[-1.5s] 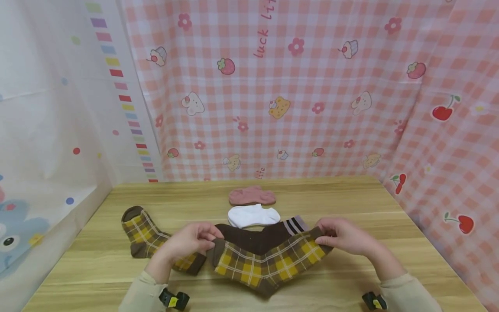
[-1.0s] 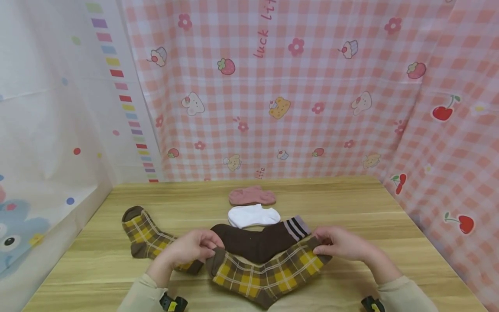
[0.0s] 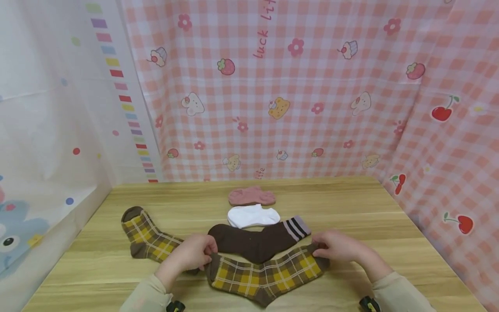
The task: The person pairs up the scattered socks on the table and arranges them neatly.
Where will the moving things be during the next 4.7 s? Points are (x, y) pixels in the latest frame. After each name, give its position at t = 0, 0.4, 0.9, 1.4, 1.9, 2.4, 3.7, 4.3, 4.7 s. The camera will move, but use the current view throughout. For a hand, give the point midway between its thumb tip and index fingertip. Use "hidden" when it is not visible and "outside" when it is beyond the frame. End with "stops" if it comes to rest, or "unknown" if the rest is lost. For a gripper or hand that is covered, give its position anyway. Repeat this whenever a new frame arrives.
left hand: (212, 252) (210, 248) (209, 242) (206, 236) (198, 229) (188, 220) (167, 205) (156, 203) (150, 196)
right hand: (309, 249) (309, 248) (304, 237) (294, 231) (278, 227) (262, 223) (219, 220) (206, 225) (198, 224)

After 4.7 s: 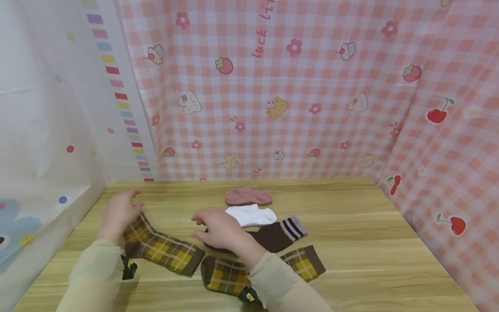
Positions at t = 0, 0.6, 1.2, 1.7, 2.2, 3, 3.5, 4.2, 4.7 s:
yellow and brown plaid sock: (152, 245) (152, 245) (152, 243) (152, 244) (154, 247) (154, 248) (151, 243) (157, 229) (176, 225)
left hand: (146, 196) (139, 197) (136, 204) (134, 206) (132, 206) (129, 199) (119, 196) (119, 187) (134, 181)
right hand: (194, 224) (186, 236) (186, 246) (189, 254) (190, 253) (193, 251) (188, 236) (197, 214) (211, 202)

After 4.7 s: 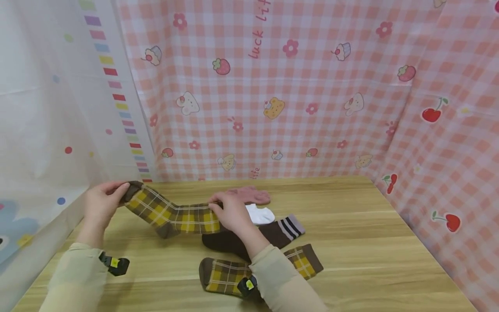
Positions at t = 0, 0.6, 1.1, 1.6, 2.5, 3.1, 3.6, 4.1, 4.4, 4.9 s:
yellow and brown plaid sock: (172, 218) (195, 217) (218, 222) (232, 219) (251, 230) (256, 253) (258, 272) (258, 278) stops
left hand: (132, 182) (153, 183) (174, 190) (184, 190) (199, 204) (210, 224) (215, 240) (211, 248) (209, 254) (205, 258)
right hand: (209, 201) (234, 195) (255, 197) (272, 193) (289, 198) (288, 214) (288, 228) (287, 235) (289, 237) (292, 242)

